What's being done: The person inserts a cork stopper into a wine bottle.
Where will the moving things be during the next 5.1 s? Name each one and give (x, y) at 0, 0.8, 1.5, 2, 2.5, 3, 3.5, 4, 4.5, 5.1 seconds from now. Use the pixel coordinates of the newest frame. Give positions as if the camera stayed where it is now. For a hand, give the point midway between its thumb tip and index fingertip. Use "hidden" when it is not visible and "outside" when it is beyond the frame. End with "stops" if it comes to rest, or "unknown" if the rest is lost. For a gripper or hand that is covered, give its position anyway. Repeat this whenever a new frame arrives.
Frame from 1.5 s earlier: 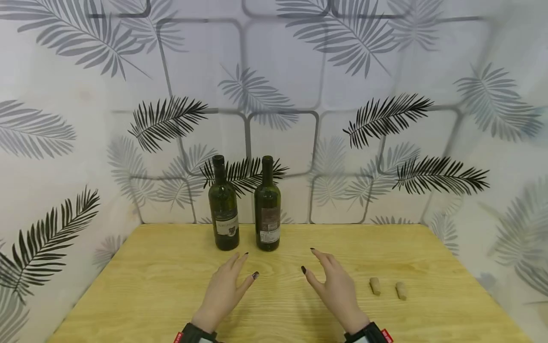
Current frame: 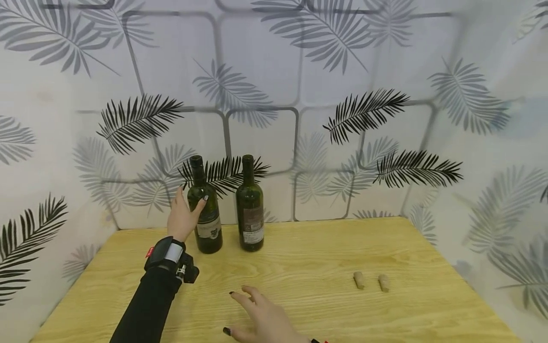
green wine bottle with white emblem label: (205, 212) (205, 211) (202, 217) (206, 226) (216, 239) (225, 249) (235, 258) (248, 268) (258, 275) (270, 282)
left hand: (201, 190) (209, 189) (206, 194) (209, 203) (218, 215) (228, 224) (237, 232) (248, 239) (258, 246) (269, 254)
right hand: (234, 298) (230, 306) (236, 298) (237, 298) (242, 296) (250, 288) (265, 281) (274, 271) (274, 272) (281, 274)

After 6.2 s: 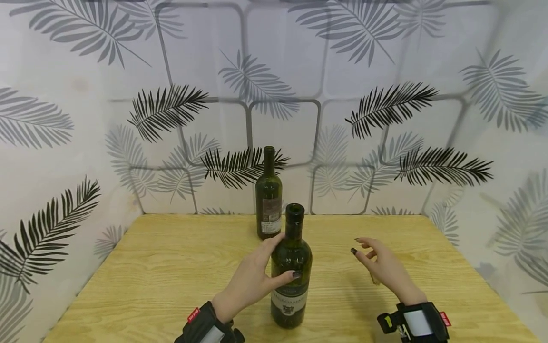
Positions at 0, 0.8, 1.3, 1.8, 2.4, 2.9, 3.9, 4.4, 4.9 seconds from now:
tan cork stopper: (375, 278) hidden hidden (371, 268) (367, 245) (342, 213) (294, 197) stops
right hand: (349, 240) (367, 258) (367, 264) (363, 262) (351, 237) (335, 210) (294, 195) stops

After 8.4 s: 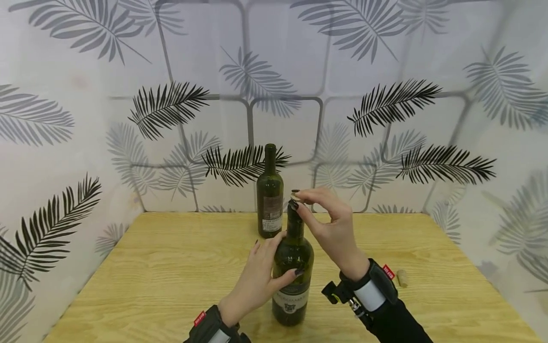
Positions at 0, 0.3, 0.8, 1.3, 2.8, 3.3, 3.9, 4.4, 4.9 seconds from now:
green wine bottle with white emblem label: (293, 270) (293, 270) (293, 271) (293, 271) (273, 258) (261, 248) (251, 234) (247, 224) (243, 217)
tan cork stopper: (296, 199) (297, 199) (296, 201) (296, 201) (273, 189) (258, 181) (247, 170) (242, 163) (238, 157)
left hand: (292, 243) (292, 243) (292, 244) (292, 243) (272, 231) (261, 223) (253, 210) (249, 202) (246, 195)
right hand: (295, 198) (296, 199) (304, 202) (307, 224) (301, 266) (290, 281) (288, 286) (285, 289) (283, 293)

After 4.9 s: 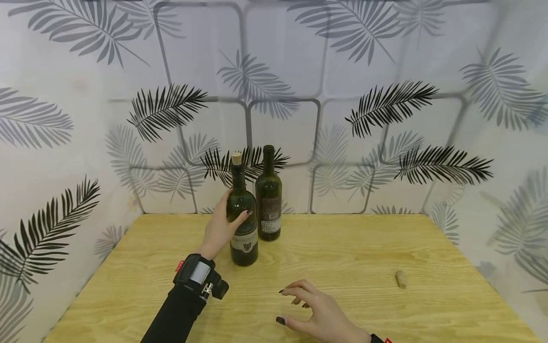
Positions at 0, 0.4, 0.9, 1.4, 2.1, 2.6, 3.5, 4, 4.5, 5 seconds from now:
left hand: (244, 197) (240, 192) (238, 195) (243, 202) (279, 261) (281, 272) (291, 289) (292, 292) (291, 296) (288, 296)
right hand: (282, 294) (284, 294) (284, 295) (283, 293) (289, 278) (285, 241) (283, 188) (277, 185) (272, 183) (271, 182)

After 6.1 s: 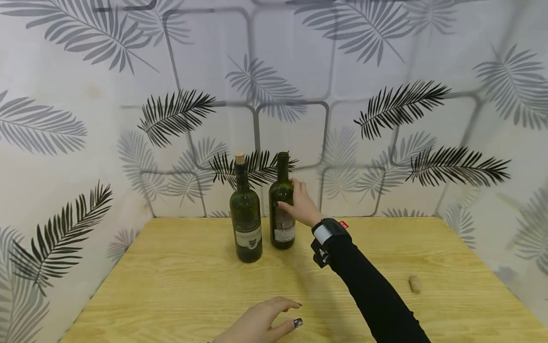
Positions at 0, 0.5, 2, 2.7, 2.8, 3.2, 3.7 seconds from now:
green wine bottle with maroon label: (283, 206) (287, 212) (301, 241) (302, 260) (303, 262) (304, 269) (304, 271)
left hand: (299, 305) (298, 304) (299, 301) (287, 287) (287, 286) (286, 275) (290, 264)
right hand: (285, 188) (290, 194) (305, 222) (306, 239) (307, 240) (308, 247) (316, 241)

